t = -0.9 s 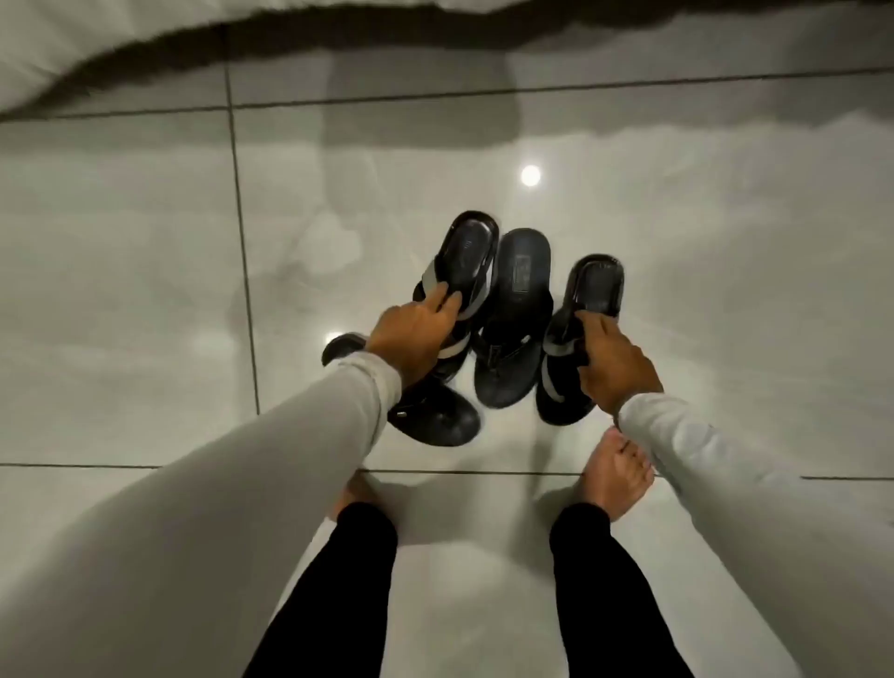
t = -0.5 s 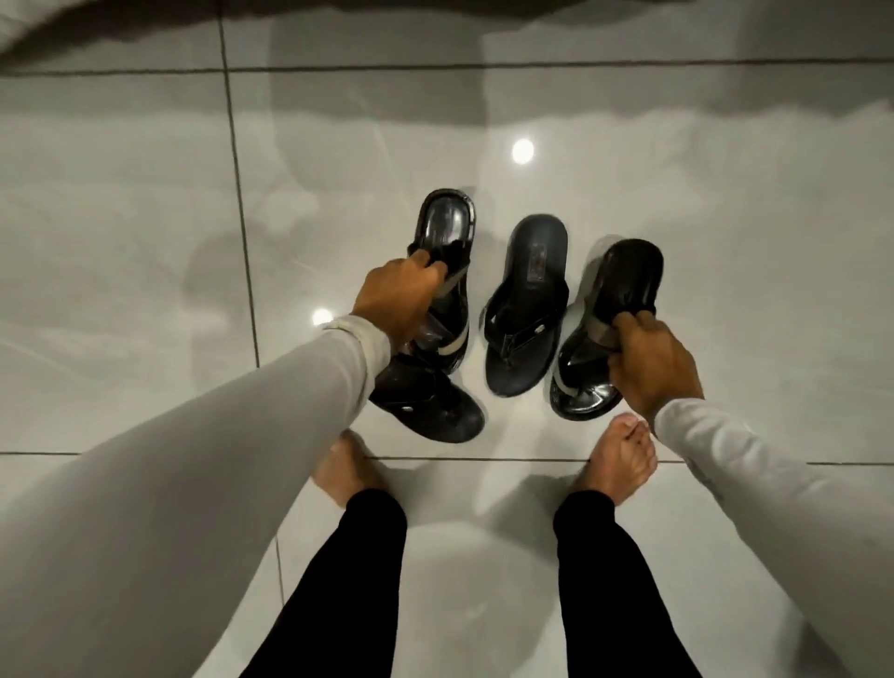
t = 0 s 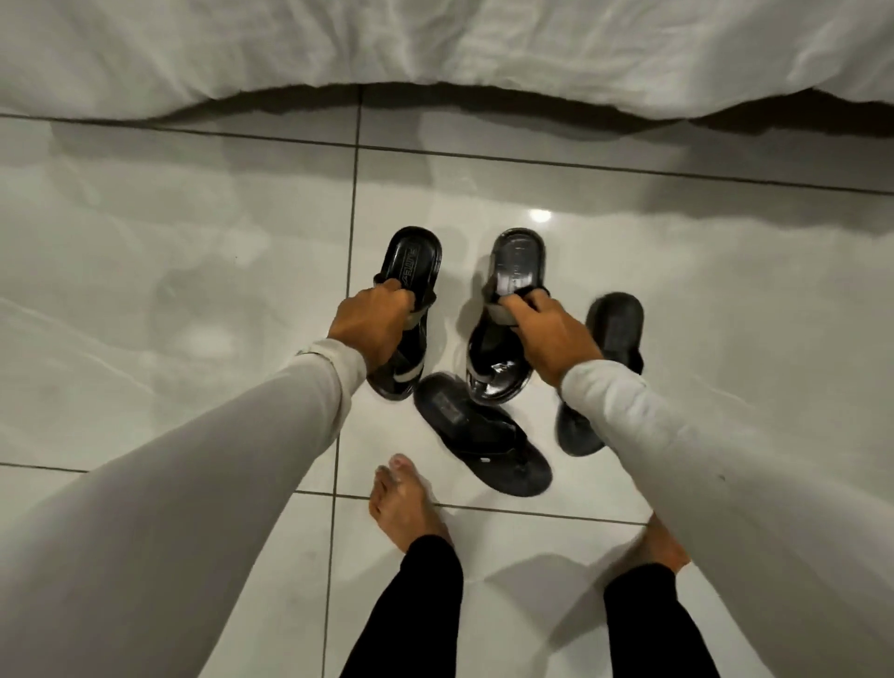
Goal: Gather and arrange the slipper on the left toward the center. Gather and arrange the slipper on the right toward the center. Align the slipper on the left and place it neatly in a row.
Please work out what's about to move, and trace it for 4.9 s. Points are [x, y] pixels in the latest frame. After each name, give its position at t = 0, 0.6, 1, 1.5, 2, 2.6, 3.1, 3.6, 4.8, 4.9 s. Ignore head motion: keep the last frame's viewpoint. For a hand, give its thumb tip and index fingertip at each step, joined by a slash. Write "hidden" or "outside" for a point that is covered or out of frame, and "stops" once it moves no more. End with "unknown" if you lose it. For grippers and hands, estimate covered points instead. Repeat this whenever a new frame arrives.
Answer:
black sandal with grey straps: [405, 312] [390, 314] [390, 314] [390, 314] [390, 314] [391, 314] [406, 324] [410, 322] [396, 256] [396, 256]
black sandal with grey straps: [507, 316] [471, 318] [471, 318] [471, 318] [471, 318] [473, 325] [472, 322] [471, 320] [457, 255] [457, 255]
black flip-flop: [482, 433] [478, 433] [525, 506] [628, 374] [646, 342] stops
black flip-flop: [602, 372] [601, 371] [644, 451] [709, 371] [727, 344] stops
left hand: [398, 315]/[399, 308] [527, 471]/[504, 441] [568, 541]/[555, 517] [676, 417]/[665, 400] [638, 402]/[632, 370] [399, 357]/[388, 343] [423, 346]/[415, 329] [424, 345]/[374, 307] [590, 379]/[573, 338] [631, 379]/[625, 349]
right hand: [526, 333]/[506, 296] [613, 431]/[593, 390] [661, 495]/[650, 483] [744, 412]/[731, 401] [752, 424]/[736, 388] [487, 348]/[490, 305] [486, 338]/[497, 307] [480, 351]/[498, 357] [687, 381]/[688, 351] [725, 382]/[722, 356]

